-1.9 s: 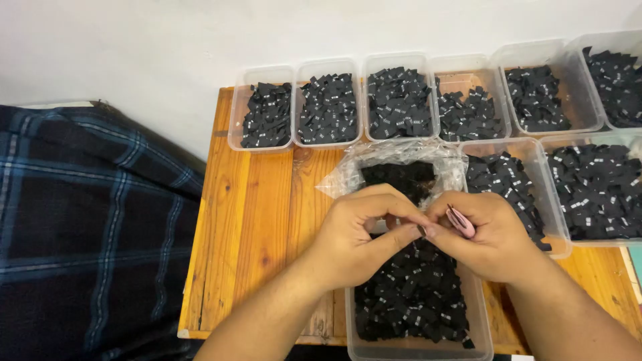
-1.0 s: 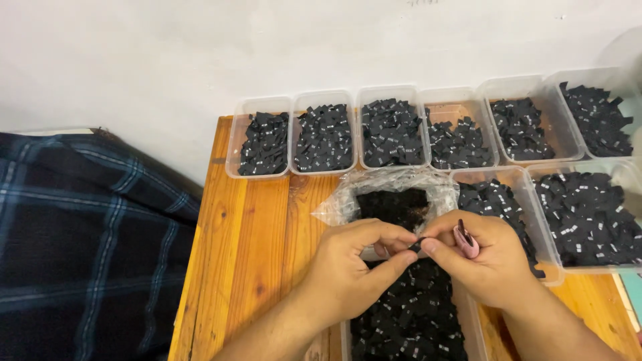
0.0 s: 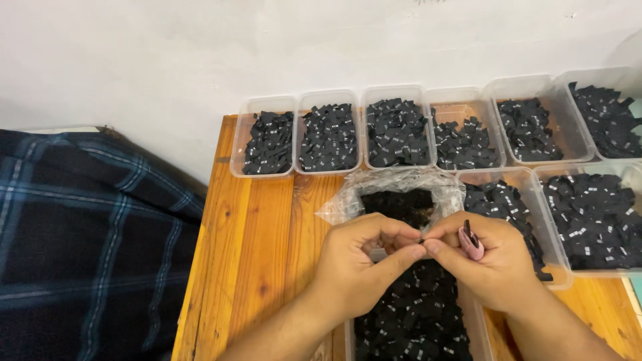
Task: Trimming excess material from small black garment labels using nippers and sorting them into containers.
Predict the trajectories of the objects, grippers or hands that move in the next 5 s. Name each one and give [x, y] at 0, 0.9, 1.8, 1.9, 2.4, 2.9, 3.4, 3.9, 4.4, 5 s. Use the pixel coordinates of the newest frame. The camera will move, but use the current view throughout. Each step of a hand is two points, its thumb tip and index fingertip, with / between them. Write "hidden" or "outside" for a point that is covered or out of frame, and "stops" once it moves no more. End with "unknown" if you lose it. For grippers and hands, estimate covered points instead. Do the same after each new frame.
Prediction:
pink-handled thread nippers: [470, 241] [466, 237] [439, 247] [439, 247] [441, 251] [441, 252] [440, 256] [439, 260] [441, 257] [441, 248]
small black garment label: [421, 241] [414, 230] [410, 234] [410, 233] [410, 238] [412, 241] [411, 244] [411, 241] stops
left hand: [423, 248]/[419, 239] [409, 235]/[409, 229] [404, 236]/[408, 230] [405, 235]/[408, 229] [405, 242]/[408, 236] [408, 244]/[408, 240] [407, 245]/[408, 246] [406, 245]/[408, 248] [402, 239]/[405, 242] [404, 242]/[406, 243]
right hand: [431, 244]/[429, 242] [433, 238]/[427, 227] [425, 254]/[415, 233] [425, 254]/[415, 233] [427, 257]/[417, 234] [428, 258]/[416, 241] [426, 262]/[415, 244] [424, 266]/[410, 247] [427, 260]/[416, 255] [428, 255]/[418, 243]

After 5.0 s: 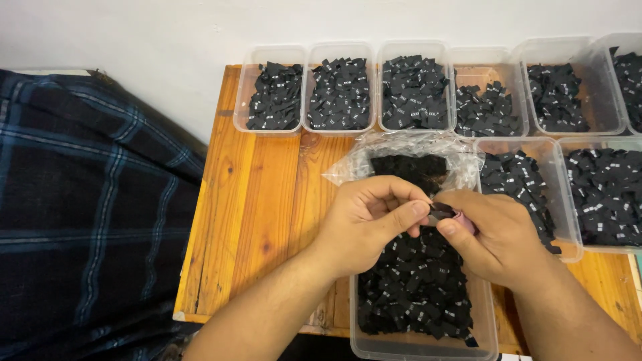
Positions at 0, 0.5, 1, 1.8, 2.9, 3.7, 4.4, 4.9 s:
pink-handled thread nippers: [458, 217] [458, 217] [454, 216] [449, 209] stops
small black garment label: [430, 205] [432, 205] [429, 206] [420, 195] stops
left hand: [424, 208]/[426, 210] [428, 209]/[430, 210] [427, 208]/[428, 210] [419, 201]/[423, 203] [411, 192]/[412, 191] [414, 196]/[415, 193] stops
right hand: [446, 223]/[433, 211] [442, 223]/[432, 206] [439, 220]/[433, 218] [436, 211]/[455, 231] [441, 210]/[433, 204] [441, 210]/[431, 202] stops

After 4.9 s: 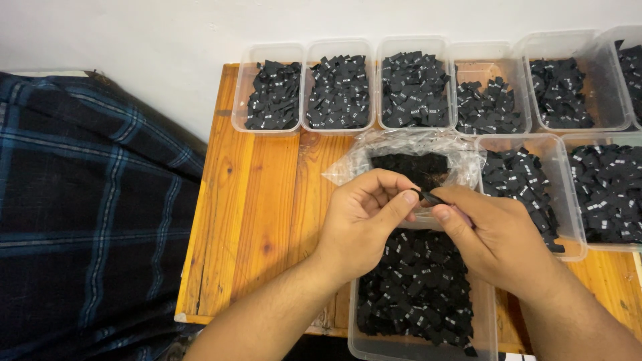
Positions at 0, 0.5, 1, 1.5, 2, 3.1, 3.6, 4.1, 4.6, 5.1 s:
small black garment label: [417, 193] [417, 192] [421, 195] [421, 196] [423, 197] [425, 198] [424, 202] stops
left hand: [414, 196]/[415, 193] [414, 195]/[415, 192] [417, 199]/[418, 195] [416, 199]/[418, 197] [418, 201]/[420, 198] [418, 201]/[420, 201] [421, 205]/[422, 203] [422, 206]/[423, 204] stops
right hand: [441, 212]/[428, 202] [444, 207]/[433, 209] [442, 209]/[431, 207] [443, 209]/[437, 215] [442, 213]/[430, 204] [443, 210]/[433, 210] [441, 213]/[433, 216] [445, 211]/[432, 208] [441, 215]/[431, 212] [446, 213]/[436, 214]

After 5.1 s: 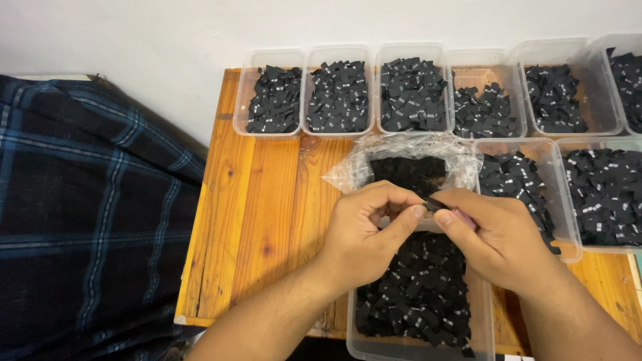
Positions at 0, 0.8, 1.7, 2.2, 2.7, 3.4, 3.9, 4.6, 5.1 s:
pink-handled thread nippers: [455, 212] [459, 206] [459, 197] [485, 204] [496, 191] [491, 192] [492, 194] [481, 198] [492, 196]
small black garment label: [425, 205] [425, 204] [417, 192] [435, 206] [448, 195] [426, 200] [425, 196] [433, 203] [438, 201]
left hand: [421, 208]/[423, 210] [422, 209]/[425, 205] [413, 202]/[410, 184] [430, 218]/[427, 195] [423, 205]/[410, 209] [424, 207]/[422, 206] [417, 201]/[419, 201] [422, 214]/[424, 215] [420, 212]/[422, 216]
right hand: [443, 214]/[434, 216] [450, 209]/[442, 196] [446, 202]/[443, 163] [448, 207]/[447, 201] [459, 195]/[459, 194] [459, 198]/[455, 174] [454, 193]/[453, 182] [447, 200]/[441, 192] [457, 195]/[455, 198]

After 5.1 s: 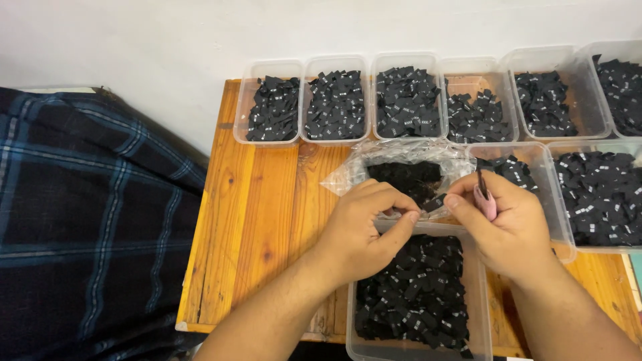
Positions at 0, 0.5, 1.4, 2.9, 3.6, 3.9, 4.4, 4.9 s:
pink-handled thread nippers: [485, 198] [485, 198] [475, 203] [499, 153] [395, 249] [395, 246] [460, 213] [453, 220]
left hand: [415, 213]/[416, 217] [383, 211]/[400, 173] [410, 212]/[411, 189] [393, 216]/[411, 202] [373, 173]/[378, 170] [365, 166]/[369, 166] [405, 214]/[406, 203] [410, 205]/[411, 200]
right hand: [451, 197]/[450, 200] [450, 198]/[450, 200] [443, 205]/[442, 207] [483, 161]/[482, 139] [402, 257]/[405, 248] [400, 250]/[403, 244] [414, 218]/[422, 211] [412, 224]/[419, 228]

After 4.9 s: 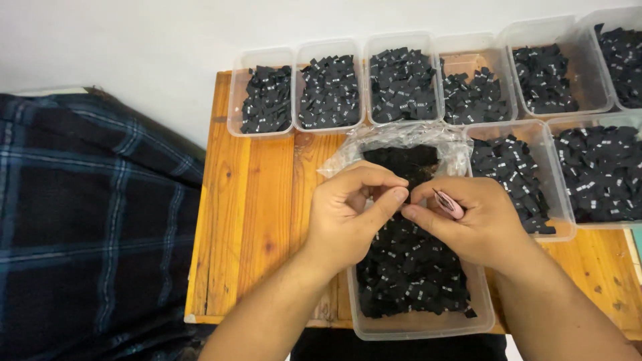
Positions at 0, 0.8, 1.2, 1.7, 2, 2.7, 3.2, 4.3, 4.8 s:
pink-handled thread nippers: [448, 204] [466, 201] [461, 205] [458, 204] [428, 192] [421, 193] stops
small black garment label: [407, 197] [413, 193] [411, 197] [406, 191] [391, 187] stops
left hand: [402, 191]/[403, 186] [403, 197]/[405, 190] [400, 194]/[401, 190] [402, 195]/[398, 193] [393, 190]/[385, 186] [390, 190]/[389, 180] [392, 190]/[392, 183] [389, 189]/[389, 183] [387, 188]/[388, 184]
right hand: [407, 209]/[415, 214] [421, 199]/[422, 192] [420, 204]/[421, 199] [417, 206]/[420, 199] [426, 203]/[413, 179] [422, 202]/[409, 184] [423, 203]/[408, 189] stops

